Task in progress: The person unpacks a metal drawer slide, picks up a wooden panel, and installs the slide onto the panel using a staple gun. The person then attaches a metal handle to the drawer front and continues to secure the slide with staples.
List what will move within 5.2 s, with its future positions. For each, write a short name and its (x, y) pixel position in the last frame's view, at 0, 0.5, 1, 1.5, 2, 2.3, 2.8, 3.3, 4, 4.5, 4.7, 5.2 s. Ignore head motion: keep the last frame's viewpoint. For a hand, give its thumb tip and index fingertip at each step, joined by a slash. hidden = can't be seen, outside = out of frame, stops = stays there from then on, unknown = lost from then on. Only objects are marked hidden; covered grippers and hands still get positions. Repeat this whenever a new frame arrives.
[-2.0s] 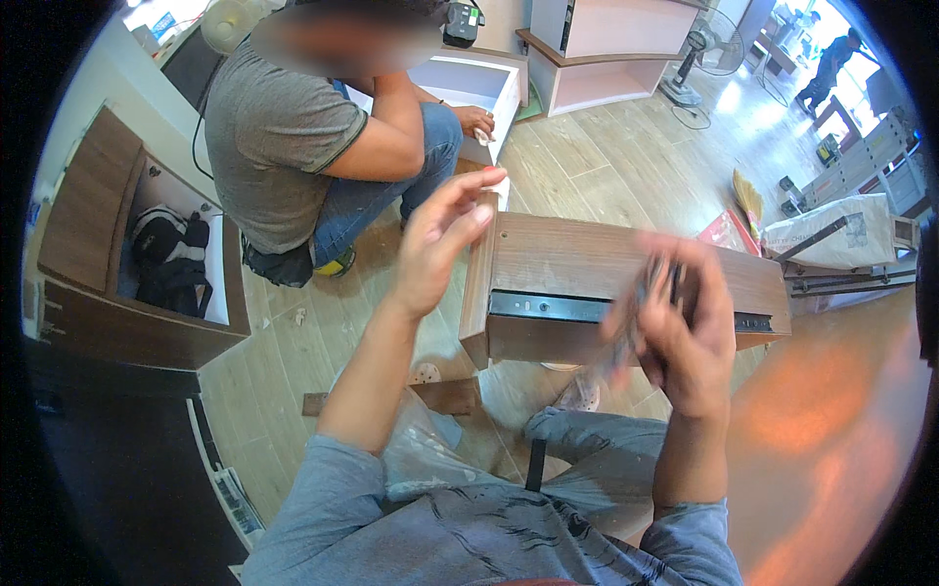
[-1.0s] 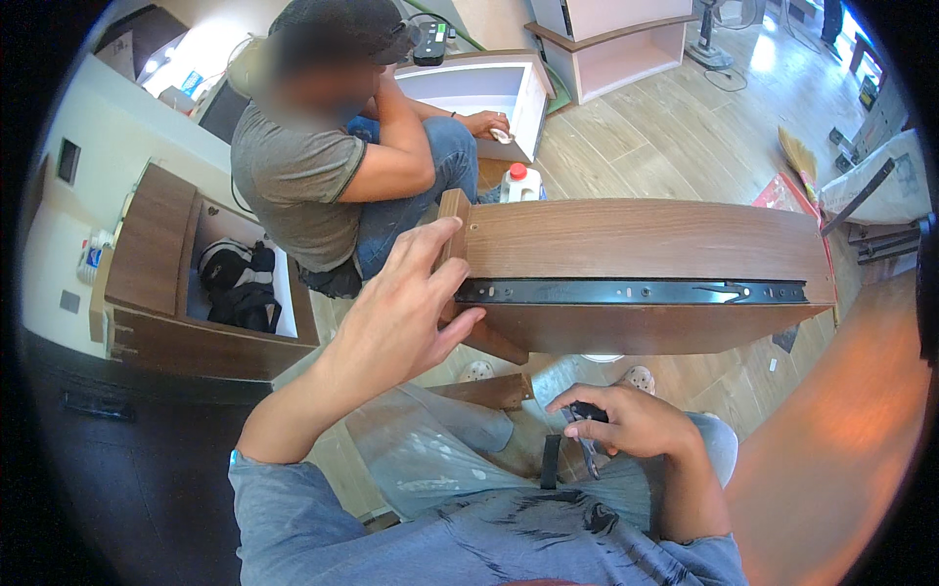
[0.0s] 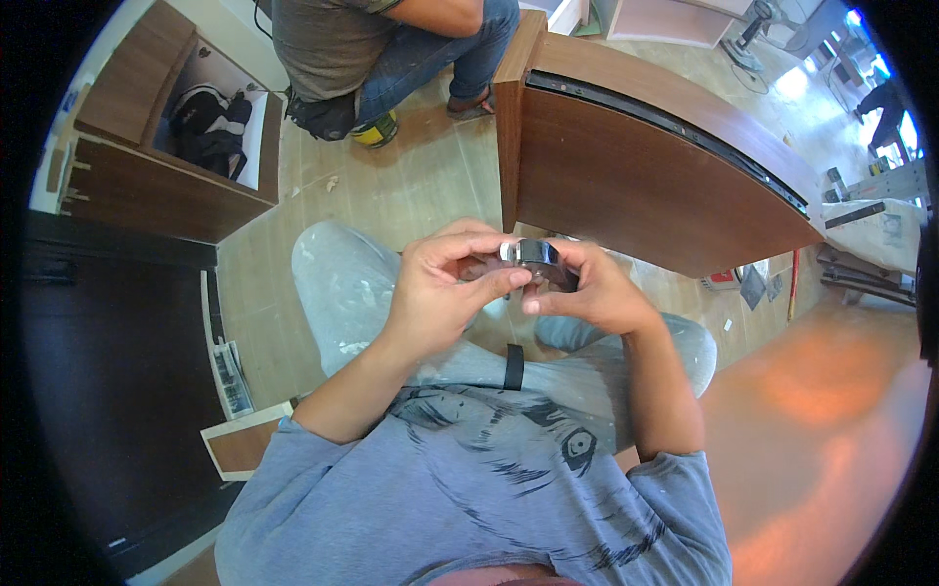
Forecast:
black-handled metal hole punch: (531, 258) (518, 272) (514, 268) (510, 272) (521, 254) (523, 255) (525, 259) (533, 249) (524, 256) (531, 244) (532, 244) (523, 254)
left hand: (523, 278)/(523, 248) (500, 296)/(507, 246) (492, 273)/(503, 238) (503, 307)/(502, 231) (500, 304)/(492, 270) (498, 291)/(489, 268) (502, 276)/(496, 265) (511, 288)/(507, 257) (505, 285)/(500, 263) (516, 266)/(505, 257) (521, 259)/(509, 259) (505, 280)/(498, 267)
right hand: (519, 302)/(515, 275) (511, 311)/(481, 301) (516, 329)/(472, 310) (537, 266)/(464, 299) (547, 252)/(478, 267) (540, 257)/(481, 272) (500, 296)/(507, 262) (564, 228)/(489, 254) (554, 245)/(484, 269) (545, 250)/(490, 259) (547, 247)/(491, 262) (557, 236)/(484, 262)

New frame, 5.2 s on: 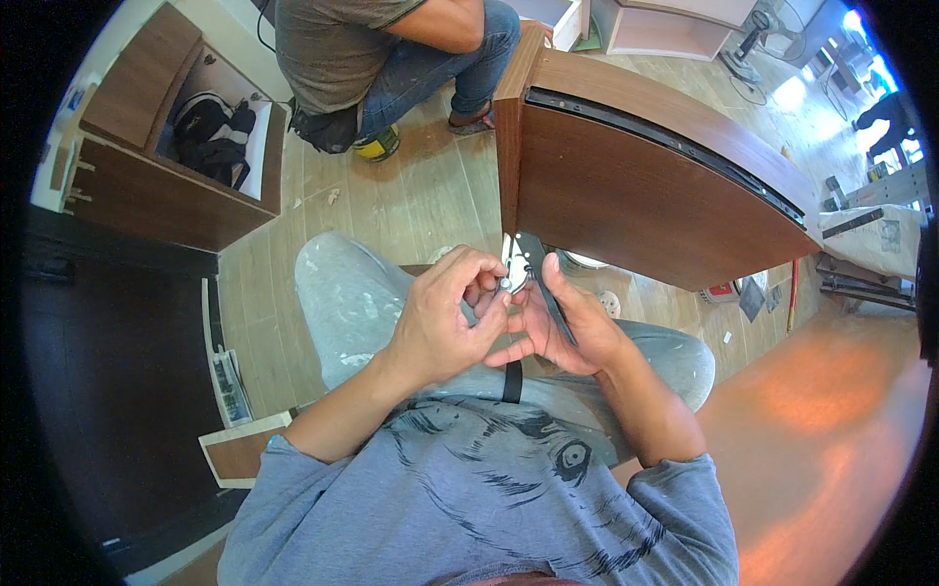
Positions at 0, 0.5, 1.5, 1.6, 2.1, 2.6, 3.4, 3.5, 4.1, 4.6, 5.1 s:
black-handled metal hole punch: (522, 270) (527, 265) (522, 260) (525, 254) (520, 254) (498, 242) (526, 250) (525, 244) (504, 275) (510, 304) (524, 285)
left hand: (504, 294)/(497, 282) (510, 289)/(499, 281) (504, 249)/(510, 266) (503, 245)/(510, 265) (495, 238)/(507, 266) (496, 261)/(499, 249) (512, 277)/(517, 260) (509, 275)/(515, 261) (495, 300)/(517, 254) (506, 326)/(515, 306) (512, 312)/(498, 302)
right hand: (555, 251)/(483, 277) (553, 262)/(487, 273) (536, 274)/(517, 267) (528, 286)/(510, 268) (520, 290)/(502, 260) (514, 296)/(507, 245) (523, 310)/(499, 278) (523, 310)/(498, 278) (533, 332)/(481, 325) (544, 308)/(483, 341) (536, 320)/(490, 306)

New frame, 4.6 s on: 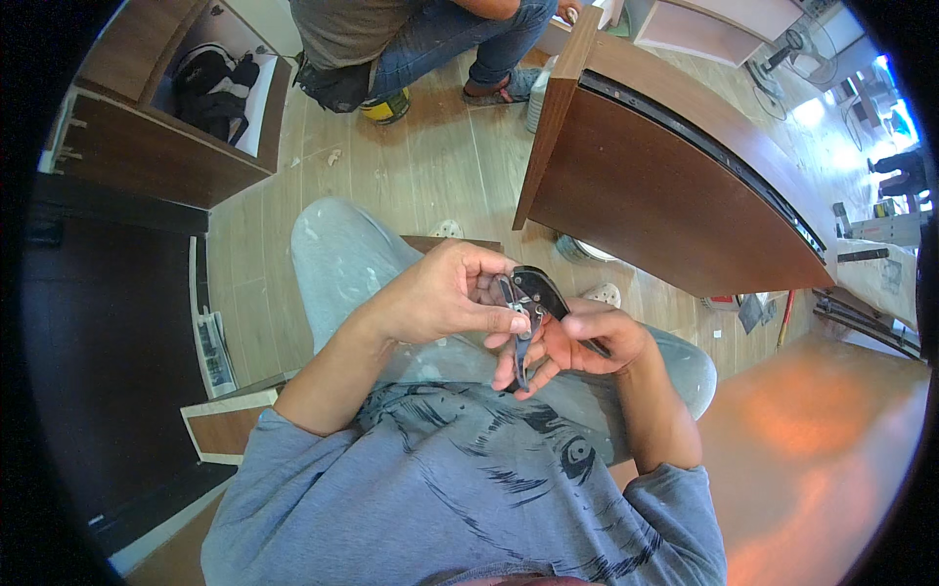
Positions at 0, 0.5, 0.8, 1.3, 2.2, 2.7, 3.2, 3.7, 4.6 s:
black-handled metal hole punch: (530, 300) (546, 280) (546, 281) stops
right hand: (569, 310)/(496, 336) (555, 319)/(506, 298) (558, 318)/(508, 301) (558, 320)/(509, 303) (556, 322)/(509, 306) (552, 321)/(511, 312) (542, 327)/(513, 315) (538, 338)/(513, 324) (577, 296)/(518, 321)

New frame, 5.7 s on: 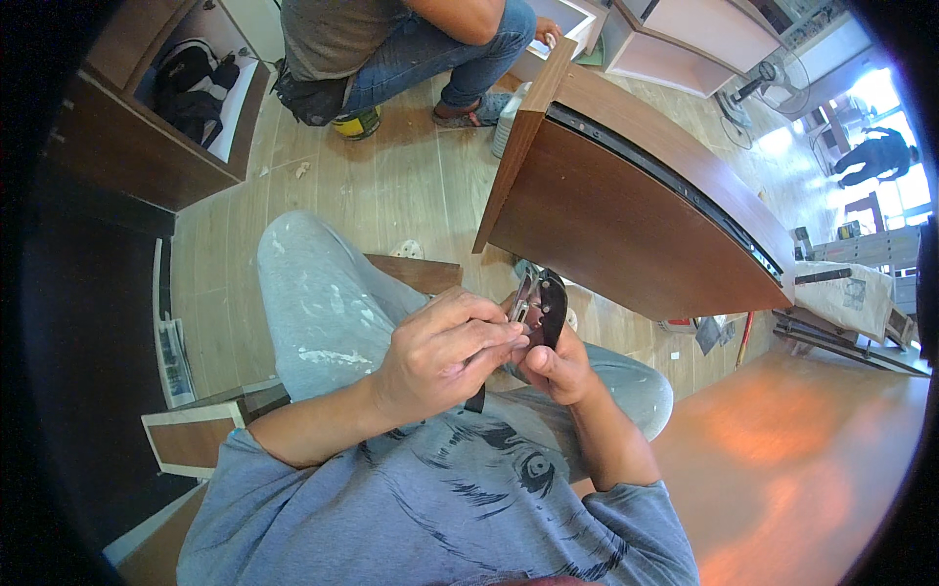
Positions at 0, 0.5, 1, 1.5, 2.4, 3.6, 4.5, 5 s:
black-handled metal hole punch: (540, 308) (536, 309) (541, 309) (540, 317) (540, 309) (536, 310) (532, 307) (517, 298)
left hand: (515, 348)/(512, 332) (520, 348)/(500, 343) (521, 360)/(528, 336) (519, 355)/(504, 344) (514, 352)/(519, 332) (519, 355)/(523, 337) (508, 352)/(527, 336) (494, 345)/(503, 329)
right hand: (531, 359)/(494, 321) (526, 360)/(492, 320) (536, 360)/(497, 326) (529, 386)/(494, 320) (546, 369)/(491, 311) (539, 354)/(490, 334) (535, 343)/(495, 335) (533, 311)/(479, 332)

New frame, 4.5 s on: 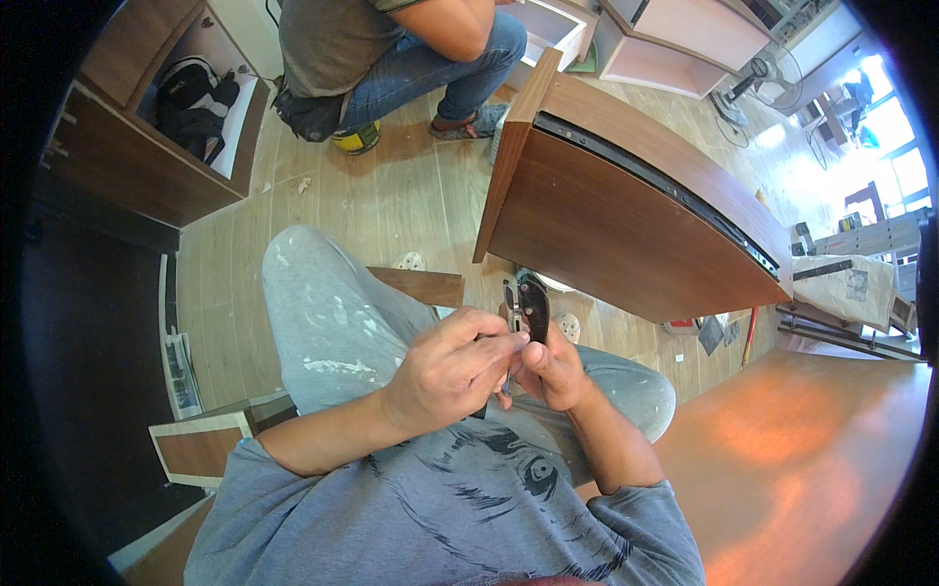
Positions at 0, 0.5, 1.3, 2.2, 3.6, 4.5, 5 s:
black-handled metal hole punch: (528, 312) (514, 304) (526, 306) (516, 304) (519, 319) (425, 302) (414, 309)
thin wood-grain veneer strip: (411, 284) (411, 284) (411, 284) (411, 284) (391, 286) (224, 186) (241, 154)
left hand: (506, 356)/(523, 340) (493, 350)/(500, 334) (507, 351)/(500, 334) (489, 337)/(491, 320) (438, 288)/(440, 298) (300, 226)/(292, 197) (329, 218)/(336, 210)
right hand: (531, 347)/(494, 341) (529, 316)/(478, 338) (527, 328)/(491, 350) (519, 327)/(478, 329) (517, 336)/(526, 323) (436, 351)/(393, 296) (417, 362)/(383, 307)

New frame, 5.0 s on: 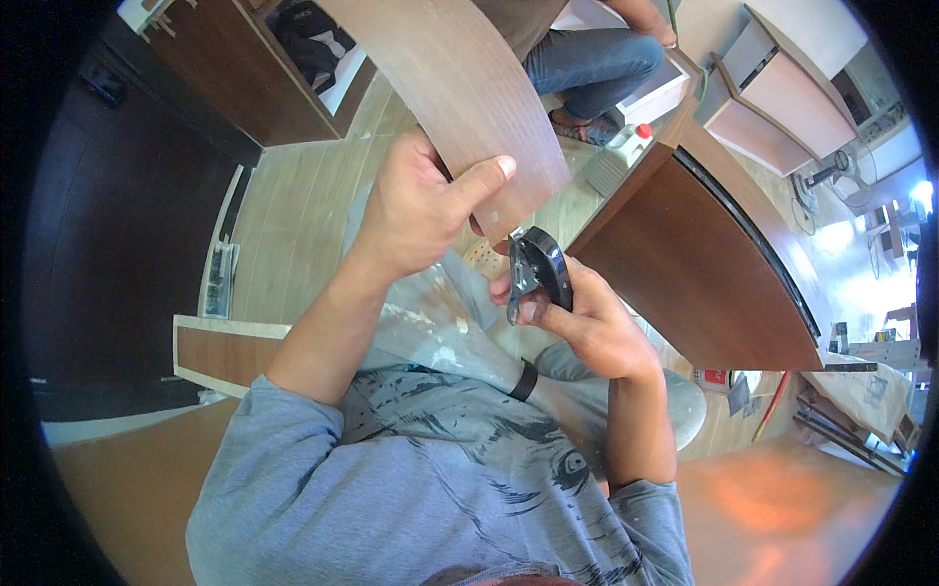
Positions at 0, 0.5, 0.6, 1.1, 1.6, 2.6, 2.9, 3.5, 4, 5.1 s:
black-handled metal hole punch: (536, 268) (524, 271) (525, 270) (532, 271) (537, 269) (540, 272) (540, 271) (545, 264) (557, 270) (535, 285)
thin wood-grain veneer strip: (448, 73) (471, 97) (474, 98) (483, 102) (478, 97) (479, 114) (477, 108) (460, 128) (484, 181) (479, 180)
left hand: (510, 159)/(508, 156) (509, 186)/(507, 188) (511, 190)/(510, 199) (519, 194)/(512, 204) (521, 194)/(514, 204) (531, 208)/(524, 200) (533, 209)/(525, 203) (524, 227)/(527, 221) (526, 269)/(530, 245) (516, 230)/(533, 244)
right hand: (524, 315)/(505, 260) (506, 305)/(494, 280) (506, 310)/(496, 286) (516, 303)/(507, 299) (516, 300)/(512, 300) (502, 312)/(525, 313) (499, 309)/(530, 308) (507, 302)/(536, 306) (526, 298)/(544, 313) (521, 314)/(531, 320)

